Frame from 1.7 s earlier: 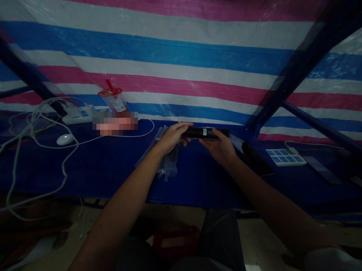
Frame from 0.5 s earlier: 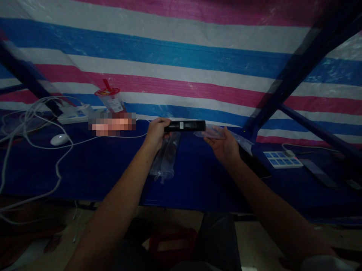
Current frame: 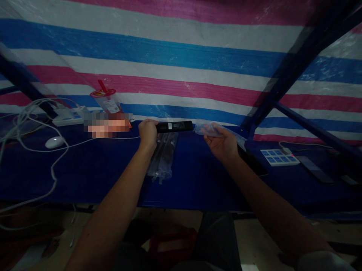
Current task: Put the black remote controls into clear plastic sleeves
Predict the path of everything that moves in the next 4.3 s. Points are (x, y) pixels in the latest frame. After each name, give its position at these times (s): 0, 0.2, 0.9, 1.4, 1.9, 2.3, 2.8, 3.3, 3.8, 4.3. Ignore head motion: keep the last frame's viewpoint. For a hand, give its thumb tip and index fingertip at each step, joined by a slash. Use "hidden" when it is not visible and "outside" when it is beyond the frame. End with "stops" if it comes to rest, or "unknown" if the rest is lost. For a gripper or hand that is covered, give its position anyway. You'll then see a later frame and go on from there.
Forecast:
black remote control: (169, 126) (173, 130) (172, 128) (182, 129) (189, 131) (193, 131) (193, 130) (199, 132) (202, 131) (207, 134)
clear plastic sleeve: (219, 132) (218, 133) (220, 135) (220, 135) (218, 135) (220, 135) (225, 137) (222, 134) (220, 132) (215, 134)
left hand: (158, 123)/(158, 124) (162, 125)/(162, 125) (162, 123)/(161, 124) (173, 123)/(171, 125) (178, 121)/(176, 128) (181, 122)/(178, 126) (188, 130)/(182, 126) (186, 128)/(179, 127) (183, 127)/(181, 130) (179, 126)/(179, 131)
right hand: (216, 128)/(213, 125) (213, 130)/(209, 126) (214, 131)/(210, 128) (210, 130)/(206, 127) (205, 131)/(206, 130) (203, 133)/(204, 130) (201, 135)/(202, 127) (205, 131)/(203, 128) (210, 126)/(205, 126) (206, 129)/(204, 129)

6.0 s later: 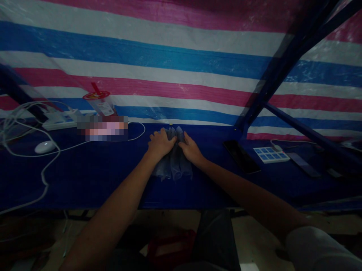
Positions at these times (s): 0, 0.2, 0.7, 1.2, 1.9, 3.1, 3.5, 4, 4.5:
bunch of sleeved black remotes: (170, 157) (169, 154) (169, 154) (169, 154) (170, 154) (203, 157) (205, 157) (203, 162) (203, 162)
black remote control: hidden hidden (156, 149) (156, 149) (155, 151) (161, 145) (165, 137) (182, 138) (187, 129)
clear plastic sleeve: hidden hidden (154, 153) (154, 153) (154, 154) (161, 147) (165, 138) (180, 138) (186, 129)
left hand: (178, 138)/(166, 134) (172, 132)/(163, 134) (152, 133)/(150, 140) (153, 134)/(150, 141) (164, 140)/(160, 143) (167, 145)/(161, 135) (169, 139)/(168, 129) (182, 146)/(183, 131) (175, 142)/(173, 139)

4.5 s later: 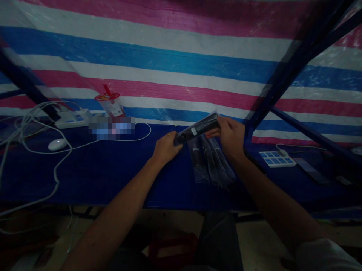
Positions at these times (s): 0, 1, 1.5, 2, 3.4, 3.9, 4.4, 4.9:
black remote control: (193, 131) (181, 137) (175, 137) (175, 138) (185, 139) (185, 140) (188, 139) (191, 137)
clear plastic sleeve: (193, 130) (206, 129) (200, 131) (213, 131) (211, 138) (210, 138) (212, 138) (214, 136)
left hand: (181, 143)/(179, 140) (180, 142)/(177, 136) (176, 141)/(172, 138) (179, 143)/(172, 131) (187, 140)/(179, 137) (182, 138)/(177, 139) (182, 138)/(178, 139) (185, 143)/(181, 135)
right hand: (218, 115)/(214, 124) (210, 123)/(208, 121) (227, 119)/(217, 120) (222, 124)/(212, 124) (204, 133)/(199, 132) (202, 133)/(198, 134) (199, 136)/(200, 135) (204, 134)/(204, 134)

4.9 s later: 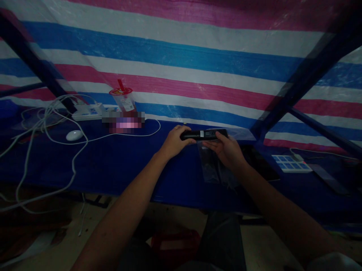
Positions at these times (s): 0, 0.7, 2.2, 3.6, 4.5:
black remote control: (202, 135) (205, 135) (203, 134) (198, 131) (171, 124)
black battery cover: hidden (179, 128) (188, 133) hidden hidden
left hand: (194, 140)/(191, 133) (177, 119)/(181, 128) (193, 136)/(194, 130) (185, 129)/(184, 127) (159, 122)/(158, 123)
right hand: (215, 133)/(215, 133) (217, 132)/(217, 133) (215, 133)/(216, 132) (226, 126)/(216, 129) (231, 125)/(225, 125)

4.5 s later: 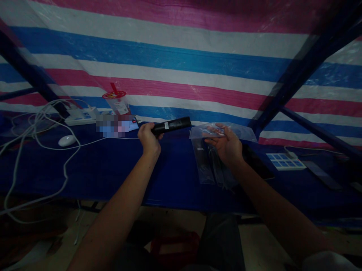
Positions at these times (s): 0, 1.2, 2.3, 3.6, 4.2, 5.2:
black remote control: (166, 126) (178, 130) (192, 131) (219, 139) (209, 133) (167, 152)
clear plastic sleeve: (222, 132) (216, 132) (221, 134) (215, 138) (203, 136) (167, 155)
left hand: (154, 125)/(153, 125) (168, 127)/(168, 129) (178, 130)/(175, 130) unknown
right hand: (224, 126)/(219, 126) (217, 129)/(213, 128) (205, 136)/(210, 128) (195, 138)/(195, 134) (205, 134)/(206, 134) (206, 147)/(203, 146)

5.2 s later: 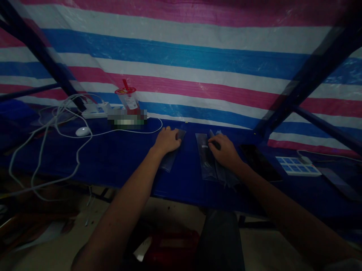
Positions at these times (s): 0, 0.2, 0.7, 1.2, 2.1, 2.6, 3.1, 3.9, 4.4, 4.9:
black remote control: (206, 154) (206, 154) (206, 154) (201, 157) (189, 145) (210, 141) (205, 135) (193, 139) (180, 126) (195, 139)
clear plastic sleeve: (206, 157) (206, 157) (206, 157) (202, 160) (189, 147) (210, 140) (212, 127) (228, 134) (234, 135) (221, 141)
left hand: (180, 140)/(178, 138) (187, 139)/(187, 139) (208, 154)/(207, 144) (208, 153)/(207, 144) (197, 147)/(194, 133) (204, 148)/(206, 134) (202, 143)/(198, 140) (198, 142)/(192, 131) (191, 129)/(179, 124) (205, 143)/(194, 132)
right hand: (211, 144)/(208, 144) (211, 144)/(208, 145) (209, 147)/(206, 146) (209, 149)/(208, 151) (211, 140)/(211, 143) (233, 124)/(230, 129) (242, 108)/(231, 117) (224, 127)/(215, 130) (236, 127)/(226, 129) (223, 132)/(210, 134)

